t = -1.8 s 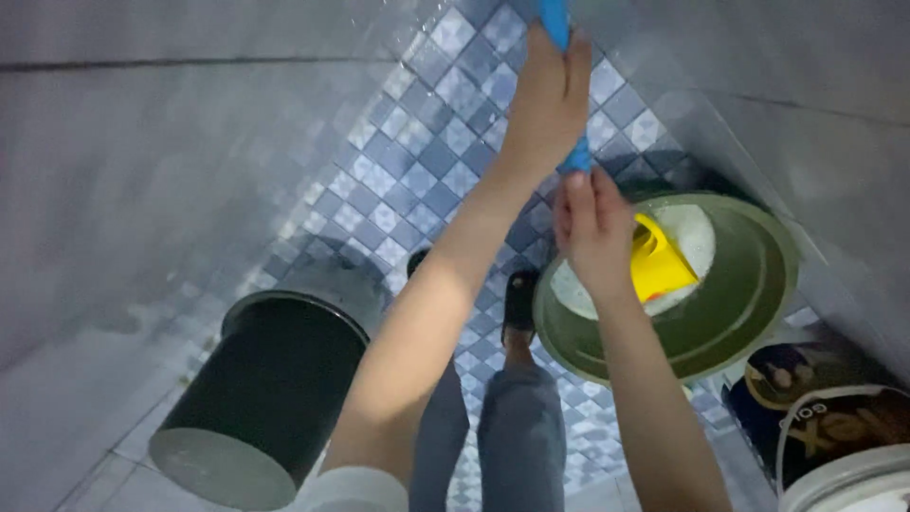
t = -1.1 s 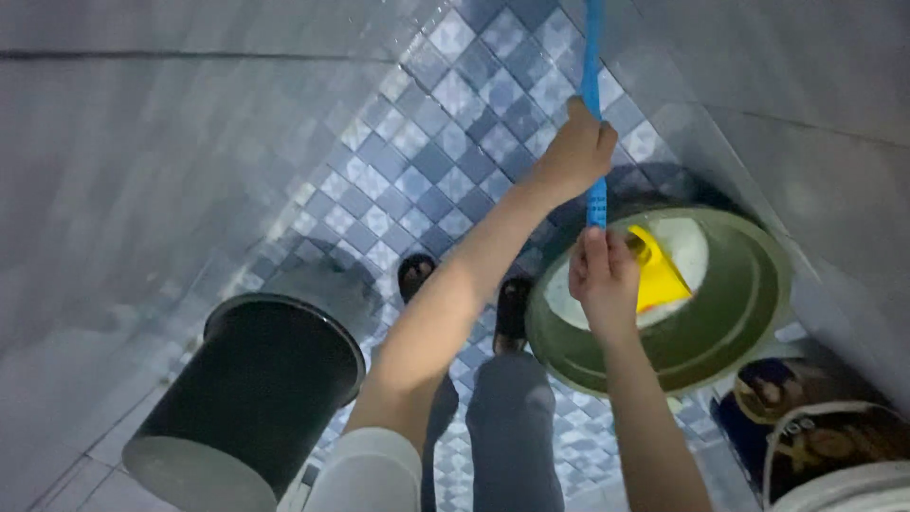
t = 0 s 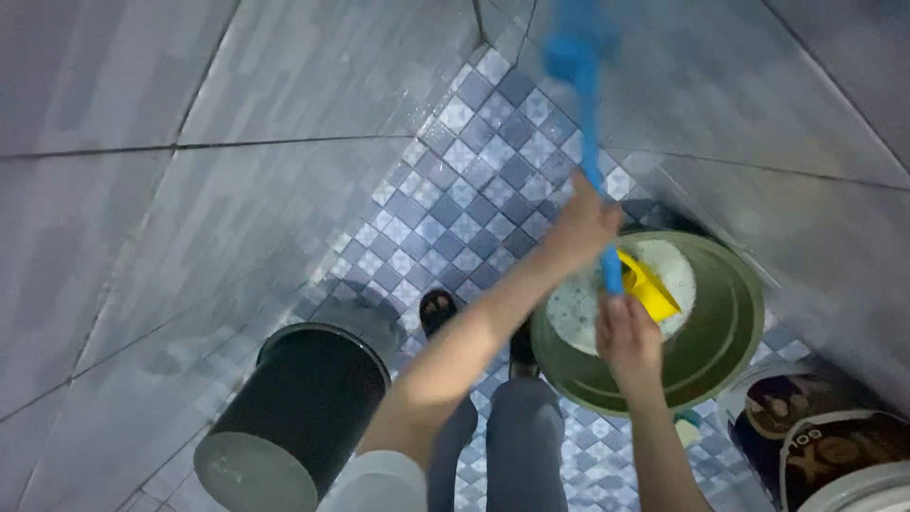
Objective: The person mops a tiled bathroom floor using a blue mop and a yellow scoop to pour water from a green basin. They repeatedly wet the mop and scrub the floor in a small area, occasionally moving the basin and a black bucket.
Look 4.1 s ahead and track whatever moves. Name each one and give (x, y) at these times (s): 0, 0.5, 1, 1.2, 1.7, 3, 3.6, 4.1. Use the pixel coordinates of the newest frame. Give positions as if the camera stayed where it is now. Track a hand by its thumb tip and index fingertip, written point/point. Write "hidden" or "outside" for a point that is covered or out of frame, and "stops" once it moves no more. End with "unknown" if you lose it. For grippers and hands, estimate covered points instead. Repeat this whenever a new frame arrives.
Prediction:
blue long-handled scrub brush: (590, 149) (529, 90) (548, 81) (583, 64) (570, 108) (580, 158) (539, 126) (527, 140)
left hand: (607, 204)/(587, 171) (545, 129)/(522, 108) (572, 125)/(564, 85) (616, 121)/(608, 71) (592, 146)/(581, 119) (591, 192)/(567, 169) (418, 266)/(421, 257) (398, 286)/(401, 276)
right hand: (620, 298)/(603, 308) (545, 232)/(534, 248) (565, 253)/(554, 264) (608, 278)/(595, 290) (591, 259)/(580, 293) (574, 290)/(561, 302) (555, 179)/(565, 204) (538, 161)/(549, 184)

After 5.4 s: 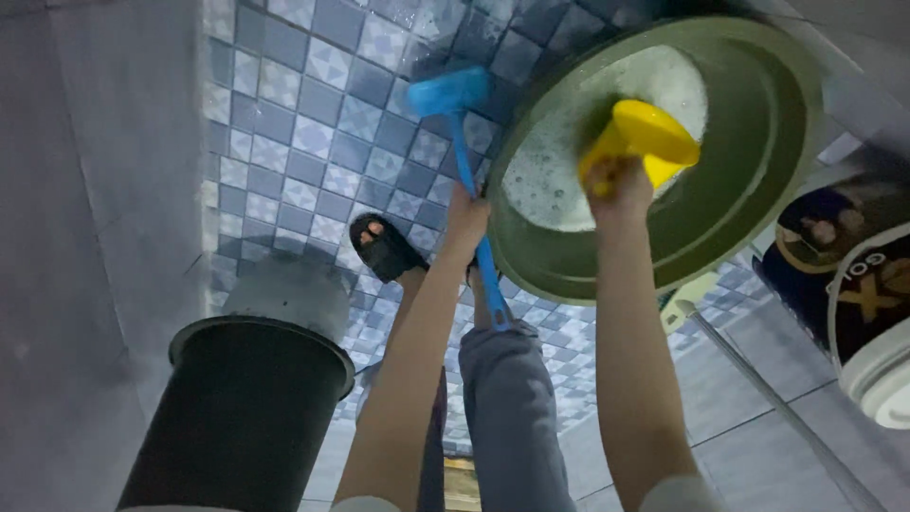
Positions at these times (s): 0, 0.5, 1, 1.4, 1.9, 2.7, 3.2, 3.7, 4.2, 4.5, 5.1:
blue long-handled scrub brush: (469, 192) (506, 259) (467, 204) (396, 256) (273, 324) (359, 271) (373, 138) outside (310, 47) (322, 48) (320, 0)
yellow plastic water scoop: (644, 145) (619, 220) (696, 181) (653, 294) outside (616, 314) (460, 406) stops
green plastic basin: (651, 161) (669, 195) (651, 207) (624, 277) stops
left hand: (484, 198)/(479, 186) (527, 269)/(518, 270) (483, 208)/(489, 197) (425, 261)/(422, 235) (294, 327)/(277, 296) (363, 257)/(392, 240) (418, 162)/(403, 158) (271, 245)/(285, 236) (265, 227)/(273, 217) (254, 224)/(262, 211) (260, 244)/(266, 225)
right hand: (616, 154)/(619, 153) (641, 211)/(643, 212) (682, 259)/(669, 250) (660, 327)/(650, 309) outside (639, 286)/(635, 269) (440, 275)/(439, 293) (346, 23)/(351, 78) (360, 125)/(351, 149) (360, 126)/(346, 137) (341, 78)/(353, 106)

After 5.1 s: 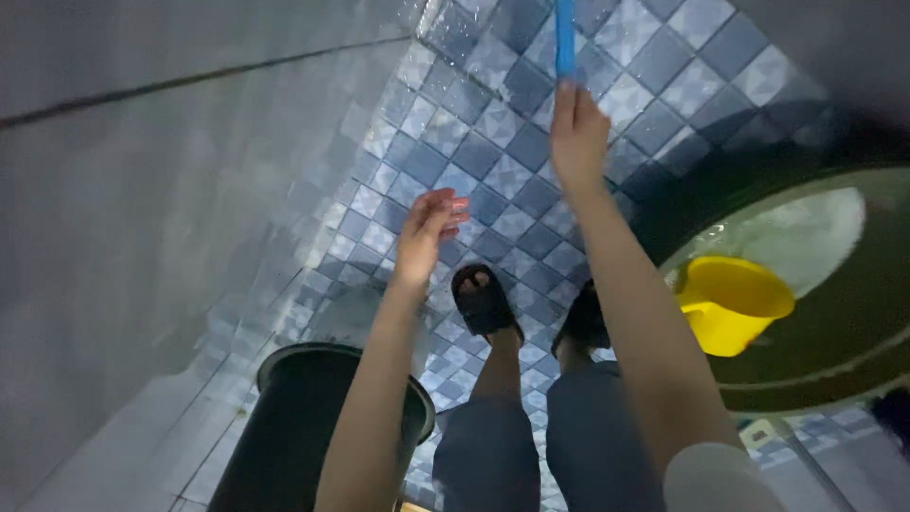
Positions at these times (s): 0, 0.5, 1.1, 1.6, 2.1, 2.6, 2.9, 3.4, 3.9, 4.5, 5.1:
blue long-handled scrub brush: (564, 28) (550, 31) (515, 61) (513, 78) (551, 94) (527, 68) (500, 47) (498, 75) (471, 44) (511, 56) (523, 62)
left hand: (444, 204)/(448, 191) (436, 216)/(440, 201) (438, 212)/(440, 199) (432, 208)/(434, 201) (430, 210)/(434, 200) (436, 207)/(439, 200) (423, 221)/(432, 209) (431, 227)/(437, 214) (407, 237)/(415, 223) (409, 222)/(415, 208) (413, 211)/(424, 197)
right hand: (561, 88)/(553, 112) (542, 87)/(527, 116) (508, 114)/(499, 148) (525, 116)/(514, 143) (563, 143)/(573, 152) (546, 106)/(547, 129) (516, 94)/(521, 91) (524, 104)/(521, 134) (479, 61)/(475, 69) (517, 115)/(528, 108) (539, 80)/(531, 119)

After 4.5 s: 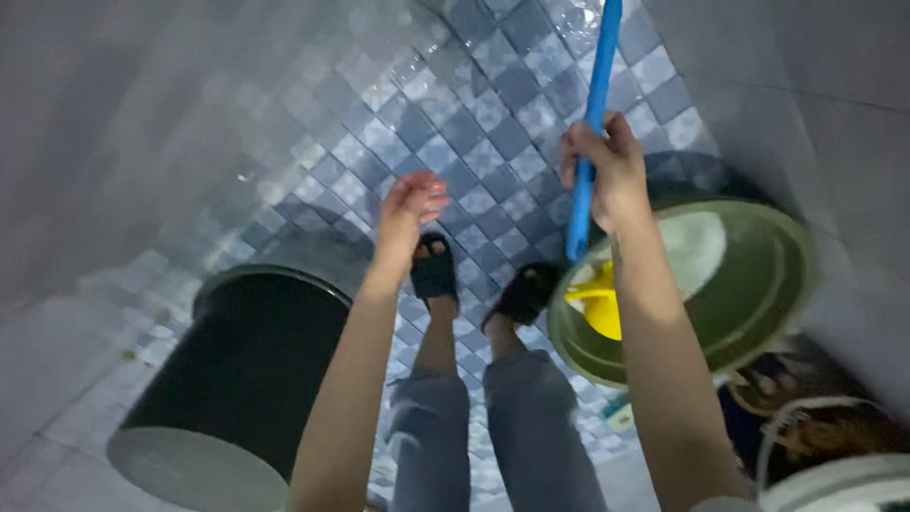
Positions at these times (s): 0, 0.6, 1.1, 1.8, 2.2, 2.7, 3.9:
blue long-handled scrub brush: (601, 78) (624, 85) (680, 26) (690, 44) (706, 63) (663, 60) (649, 139)
left hand: (426, 190)/(430, 180) (426, 182)/(434, 174) (426, 183)/(434, 171) (425, 178)/(431, 168) (421, 169)/(432, 165) (422, 166)/(428, 156) (425, 168)/(430, 158)
right hand: (586, 125)/(593, 124) (631, 103)/(607, 131) (689, 56)/(663, 88) (692, 74)/(667, 113) (711, 107)/(676, 151) (657, 105)/(638, 139) (643, 186)/(625, 209)

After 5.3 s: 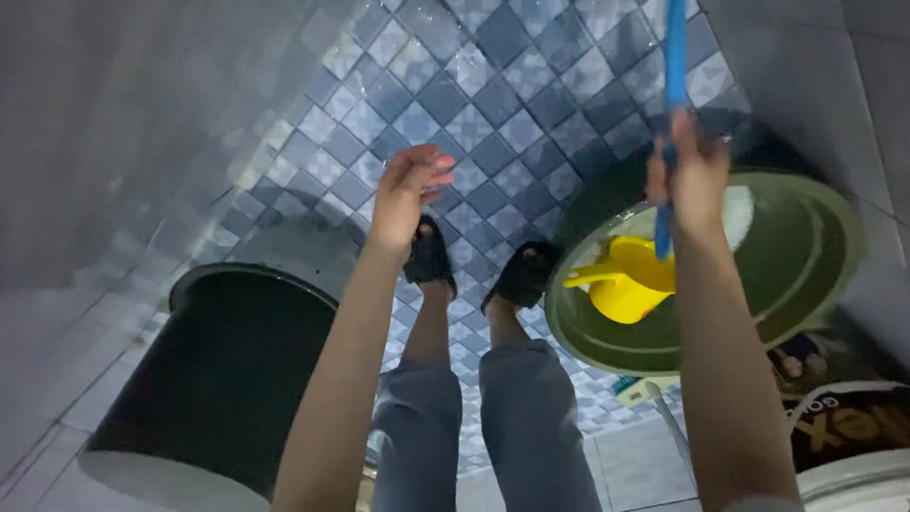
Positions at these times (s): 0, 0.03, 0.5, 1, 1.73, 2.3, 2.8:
blue long-handled scrub brush: (675, 85) (680, 97) (647, 68) (608, 63) (571, 32) (540, 54) (544, 37)
left hand: (426, 165)/(432, 149) (424, 164)/(431, 150) (408, 172)/(417, 161) (414, 184)/(420, 169) (403, 189)/(407, 173) (407, 191)/(409, 180) (408, 198)/(411, 183)
right hand: (682, 117)/(665, 140) (685, 140)/(672, 166) (661, 82)/(642, 109) (617, 75)/(604, 109) (561, 57)/(560, 62) (550, 98)/(549, 107) (551, 54)/(523, 95)

